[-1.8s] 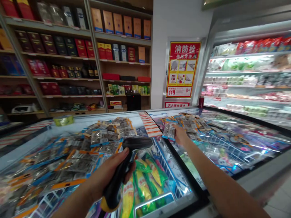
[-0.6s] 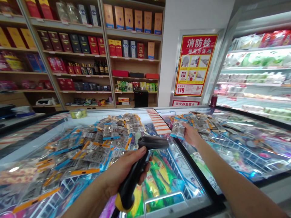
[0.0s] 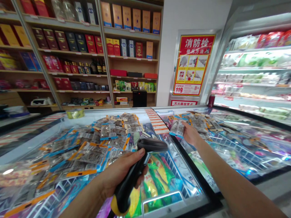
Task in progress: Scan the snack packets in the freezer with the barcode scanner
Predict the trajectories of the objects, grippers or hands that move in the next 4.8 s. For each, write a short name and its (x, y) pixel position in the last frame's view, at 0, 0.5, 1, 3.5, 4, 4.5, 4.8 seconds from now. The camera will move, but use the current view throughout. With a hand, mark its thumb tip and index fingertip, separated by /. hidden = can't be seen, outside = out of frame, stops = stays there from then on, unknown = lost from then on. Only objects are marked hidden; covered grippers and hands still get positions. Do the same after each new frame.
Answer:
black and yellow barcode scanner: (135, 170) (135, 169) (136, 167) hidden (139, 162) (138, 168) (133, 162)

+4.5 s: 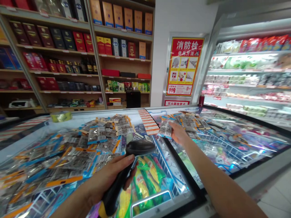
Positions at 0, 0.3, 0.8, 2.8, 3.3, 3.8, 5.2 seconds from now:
black and yellow barcode scanner: (125, 171) (121, 166) (112, 153) (155, 152) (158, 154) (156, 157) (161, 155)
blue-edged clear snack packet: (166, 128) (166, 129) hidden (123, 123) stops
left hand: (135, 157)/(135, 173) (131, 150)/(134, 162) (116, 137)/(120, 145) (119, 122)/(117, 120) (120, 123)/(117, 120) (120, 124)/(118, 121) (120, 123)/(120, 123)

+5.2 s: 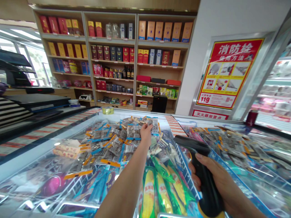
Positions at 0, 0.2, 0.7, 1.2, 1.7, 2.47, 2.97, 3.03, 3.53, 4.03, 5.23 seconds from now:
black and yellow barcode scanner: (201, 171) (204, 170) (262, 154) (270, 159) (220, 167) (211, 170) (185, 144) (177, 144) (161, 156) (166, 146) (166, 160)
blue-edged clear snack packet: (151, 126) (152, 126) (143, 130) stops
orange-edged clear snack packet: hidden hidden hidden hidden (172, 134) (164, 132) (173, 142) stops
blue-edged clear snack packet: hidden hidden hidden hidden hidden hidden (258, 162) (258, 162) (237, 146) (209, 138) (207, 155)
left hand: (153, 124)/(152, 124) (153, 125)/(153, 124) (167, 126)/(165, 118) unknown
right hand: (195, 155)/(190, 160) (196, 152)/(194, 160) (249, 142)/(250, 146) (265, 145)/(259, 148) (210, 150)/(205, 154) (201, 153)/(198, 158) (184, 133)/(179, 136) (178, 132)/(172, 136) (230, 154)/(242, 157) (205, 135)/(208, 133) (203, 150)/(202, 151)

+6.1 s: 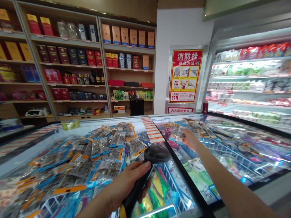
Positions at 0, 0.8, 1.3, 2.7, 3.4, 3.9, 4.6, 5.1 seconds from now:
black and yellow barcode scanner: (142, 177) (137, 173) (138, 174) (138, 178) (137, 179) (138, 180) (141, 156) (149, 157)
blue-edged clear snack packet: (177, 133) (165, 138) (173, 135) (176, 135) (176, 135) (176, 135) (175, 134) (178, 133)
left hand: (150, 161)/(150, 174) (147, 156)/(146, 172) (146, 158)/(148, 173) (149, 159)/(147, 175) (148, 158)/(146, 175) (148, 159)/(146, 176) (150, 143)/(150, 155) (157, 145)/(157, 151)
right hand: (180, 129)/(178, 128) (164, 141)/(162, 136) (177, 131)/(175, 131) (179, 130)/(180, 132) (179, 130)/(180, 131) (179, 130)/(180, 131) (178, 130)/(179, 132) (182, 129)/(182, 130)

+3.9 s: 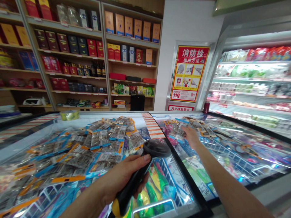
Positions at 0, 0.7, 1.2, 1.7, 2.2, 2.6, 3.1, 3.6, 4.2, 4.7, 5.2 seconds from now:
black and yellow barcode scanner: (139, 174) (143, 151) (150, 152) (157, 163) (159, 164) (159, 164) (148, 149) (140, 136) (141, 137) (143, 136) (148, 142)
blue-edged clear snack packet: (178, 131) (177, 131) (179, 131) (182, 130) (181, 130) (181, 131) (159, 140) (160, 131) (161, 127) (162, 133) (171, 129)
left hand: (150, 154)/(147, 170) (153, 138)/(151, 150) (159, 140)/(158, 147) (168, 147)/(167, 159) (170, 148)/(169, 161) (171, 149)/(169, 162) (158, 133)/(158, 144) (153, 129)/(147, 130) (152, 134)/(147, 131) (155, 139)/(151, 134) (160, 143)/(156, 136)
right hand: (180, 127)/(181, 128) (180, 127)/(180, 129) (183, 126)/(183, 128) (184, 127)/(185, 128) (184, 126)/(184, 129) (184, 126)/(182, 129) (160, 141)/(160, 141) (162, 132)/(158, 133) (157, 138)/(158, 143) (164, 133)/(157, 142) unknown

